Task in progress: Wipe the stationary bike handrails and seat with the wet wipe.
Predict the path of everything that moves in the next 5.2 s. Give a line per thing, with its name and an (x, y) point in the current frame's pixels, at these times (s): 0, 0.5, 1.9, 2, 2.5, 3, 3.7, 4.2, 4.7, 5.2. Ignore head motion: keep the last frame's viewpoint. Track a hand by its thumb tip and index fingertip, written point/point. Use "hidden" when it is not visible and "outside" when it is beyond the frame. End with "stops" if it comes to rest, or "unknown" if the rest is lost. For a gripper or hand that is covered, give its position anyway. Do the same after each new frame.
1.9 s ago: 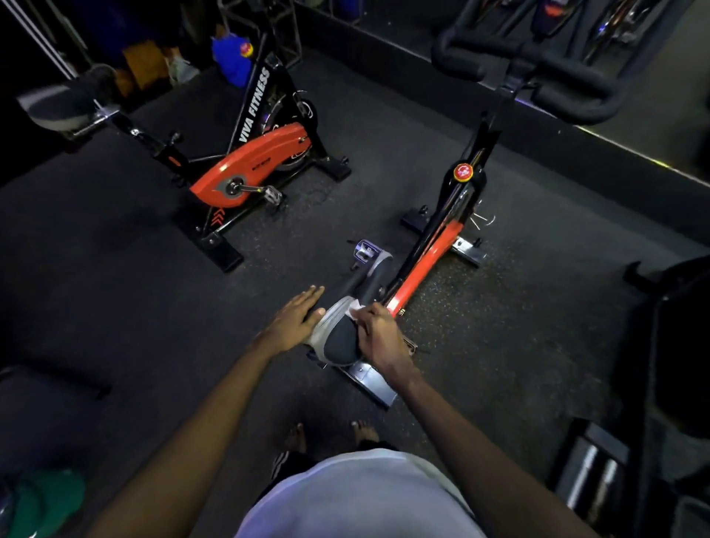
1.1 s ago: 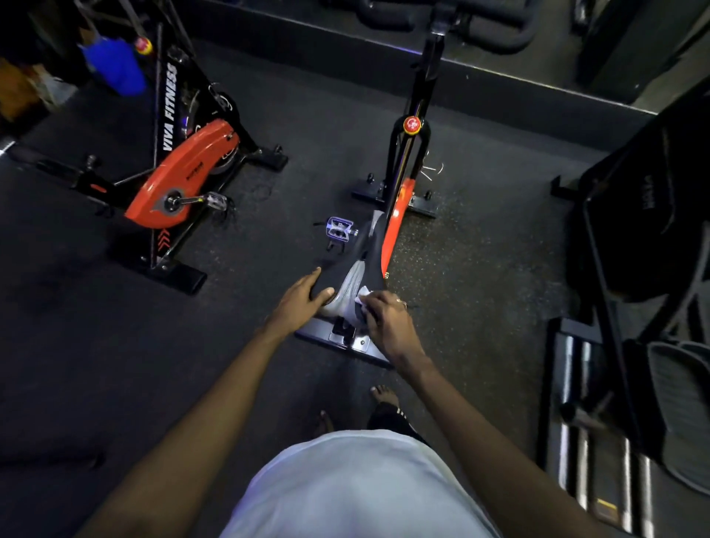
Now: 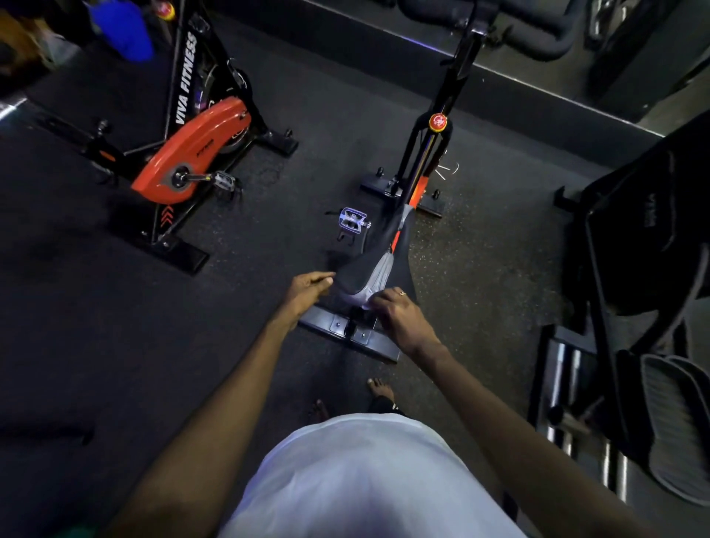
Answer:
small white wet wipe: (377, 289) (361, 280) (375, 245) (380, 228) (402, 210) (413, 208) (417, 276) (398, 295) (374, 301) (357, 165)
left hand: (329, 283)/(333, 275) (321, 287)/(326, 280) (349, 275)/(342, 263) (350, 275)/(342, 263) (370, 258)/(366, 244) (373, 255)/(371, 240) (367, 272)/(352, 258) (352, 278)/(345, 261) (351, 281)/(346, 263) (269, 162)/(274, 140)
right hand: (368, 311)/(370, 307) (367, 290)/(361, 287) (377, 267)/(367, 240) (382, 254)/(372, 228) (400, 227)/(400, 206) (417, 221)/(413, 207) (421, 274)/(413, 281) (410, 309)/(400, 299) (374, 299)/(374, 300) (361, 171)/(349, 170)

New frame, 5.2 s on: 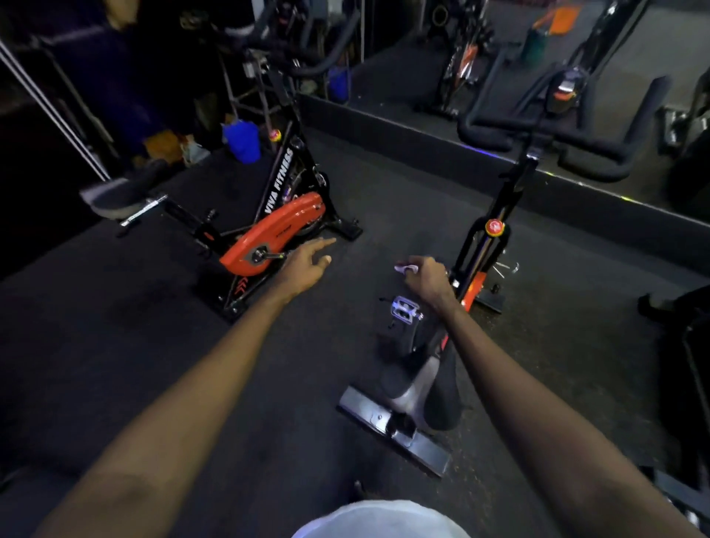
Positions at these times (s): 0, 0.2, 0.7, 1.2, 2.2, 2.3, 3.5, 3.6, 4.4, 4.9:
small white wet wipe: (406, 268) (381, 202) (328, 75) outside (300, 49) (299, 55) (289, 53) (281, 50) (278, 50) (286, 55)
left hand: (329, 262)/(335, 243) (299, 195)/(305, 175) (227, 83)/(233, 62) (219, 22)/outside (265, 53)/(270, 48) (268, 56)/(272, 53) (269, 56)/(271, 53) (269, 55)/(271, 52) (264, 52)/(267, 47) (268, 51)/(273, 48)
right hand: (410, 274)/(398, 271) (369, 200)/(373, 203) (312, 69)/(323, 76) outside/(311, 0) (302, 53)/(303, 49) (301, 60)/(303, 52) (287, 57)/(287, 53) (280, 54)/(280, 51) (275, 53)/(278, 52) (286, 60)/(288, 57)

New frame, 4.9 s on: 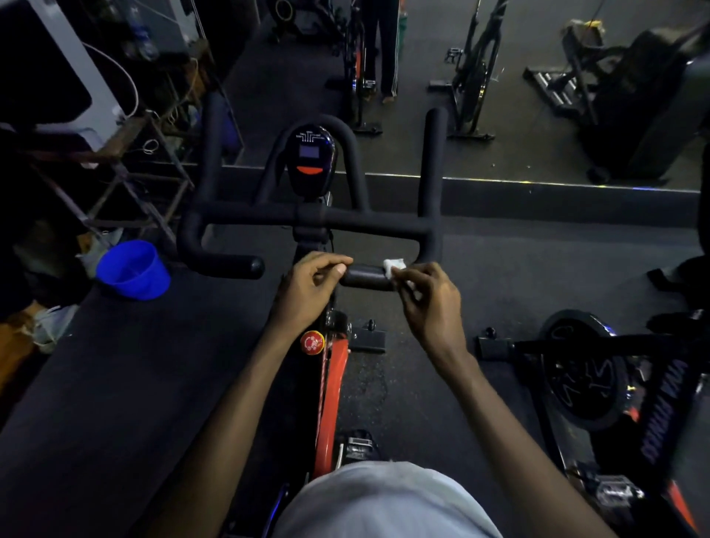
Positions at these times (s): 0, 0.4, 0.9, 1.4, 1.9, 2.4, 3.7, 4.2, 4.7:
small white wet wipe: (394, 267) (406, 264) (428, 247) (435, 234) (433, 213) (431, 198) (435, 147) (433, 131) (448, 110)
left hand: (342, 269)/(350, 259) (369, 282)/(370, 257) (388, 282)/(389, 256) (408, 282)/(405, 261) (427, 268)/(411, 231) (421, 237)/(405, 206) (437, 204)/(420, 192) (433, 202)/(417, 170) (440, 198)/(421, 161)
right hand: (401, 281)/(399, 270) (415, 277)/(412, 263) (430, 250)/(430, 247) (436, 236)/(436, 235) (437, 218)/(437, 212) (441, 206)/(437, 196) (445, 151)/(438, 145) (446, 133)/(438, 125) (460, 113)/(452, 106)

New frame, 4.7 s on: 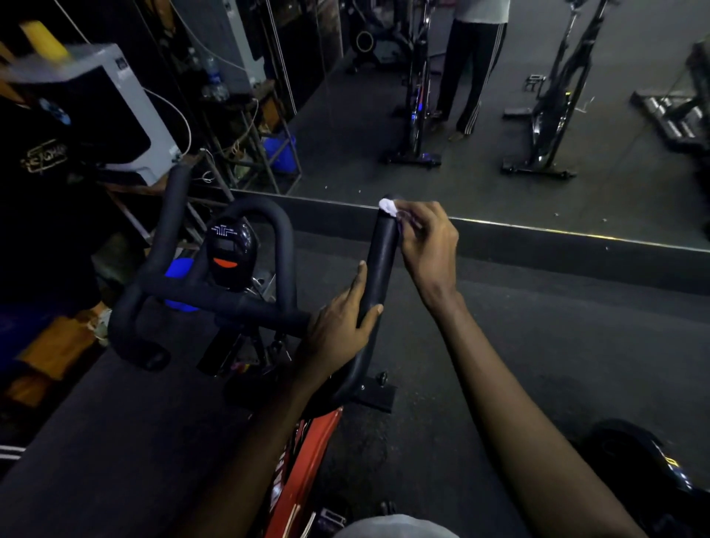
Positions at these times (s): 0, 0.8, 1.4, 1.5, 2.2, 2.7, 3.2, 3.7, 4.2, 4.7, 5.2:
small white wet wipe: (388, 206) (388, 214) (379, 214) (373, 237) (318, 318) (304, 315) (286, 316) (272, 318) (280, 323) (279, 310) (268, 296)
left hand: (378, 304)/(361, 258) (378, 304)/(362, 256) (341, 326)/(340, 315) (335, 328)/(333, 312) (276, 330)/(273, 305) (263, 326)/(271, 299) (237, 312)/(226, 293) (226, 313)/(226, 286) (218, 316)/(226, 288) (220, 305)/(211, 271) (215, 300)/(192, 259)
right hand: (401, 212)/(396, 201) (399, 222)/(395, 210) (383, 219)/(382, 211) (377, 248)/(373, 239) (324, 326)/(320, 316) (316, 326)/(311, 318) (295, 332)/(285, 319) (283, 333)/(272, 321) (286, 333)/(281, 324) (281, 316)/(283, 309) (266, 302)/(270, 292)

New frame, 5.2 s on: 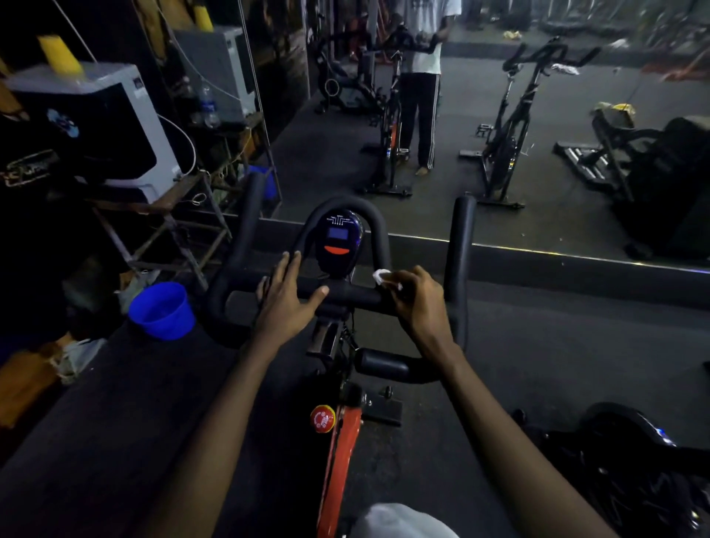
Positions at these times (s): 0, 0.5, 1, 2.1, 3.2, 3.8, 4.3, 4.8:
small white wet wipe: (382, 276) (374, 246) (371, 222) (369, 206) (351, 198) (318, 208) (299, 233) (278, 262)
left hand: (324, 285)/(295, 250) (319, 273)/(286, 236) (308, 262)/(291, 234) (305, 256)/(294, 229) (298, 262)/(289, 253) (289, 267)/(286, 262) (270, 276)/(268, 264) (255, 280)/(253, 257)
right hand: (383, 281)/(382, 273) (378, 255)/(378, 248) (373, 225)/(374, 220) (370, 211)/(366, 201) (350, 199)/(359, 202) (329, 192)/(338, 194) (296, 237)/(294, 232) (286, 279)/(283, 275)

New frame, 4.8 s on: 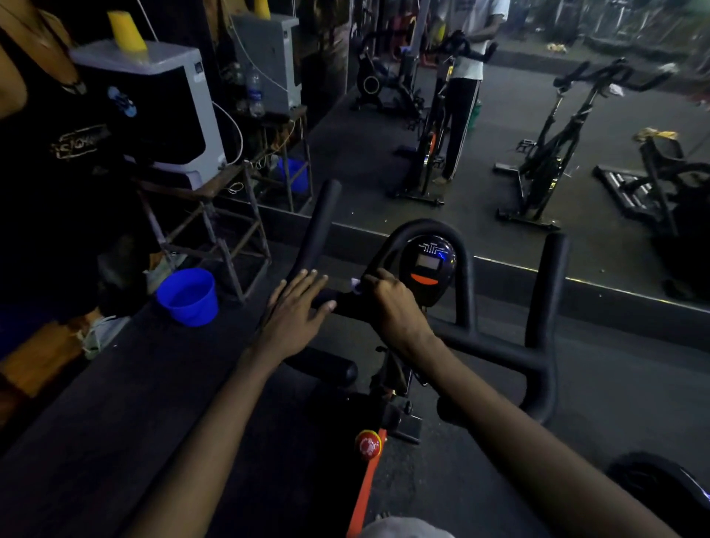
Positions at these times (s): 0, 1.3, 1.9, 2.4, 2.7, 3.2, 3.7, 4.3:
small white wet wipe: (356, 284) (313, 286) (294, 268) (311, 236) (311, 228) (318, 201) (326, 189) (337, 178)
left hand: (331, 301)/(324, 273) (287, 310)/(278, 284) (285, 310)/(273, 288) (297, 288)/(284, 275) (308, 282)/(290, 264) (309, 281)/(292, 261) (309, 282)/(293, 256) (314, 276)/(294, 246)
right hand: (363, 303)/(361, 299) (320, 295)/(320, 294) (294, 274)/(298, 270) (317, 242)/(313, 234) (313, 226)/(317, 226) (325, 205)/(321, 202) (333, 190)/(333, 191) (343, 179)/(339, 179)

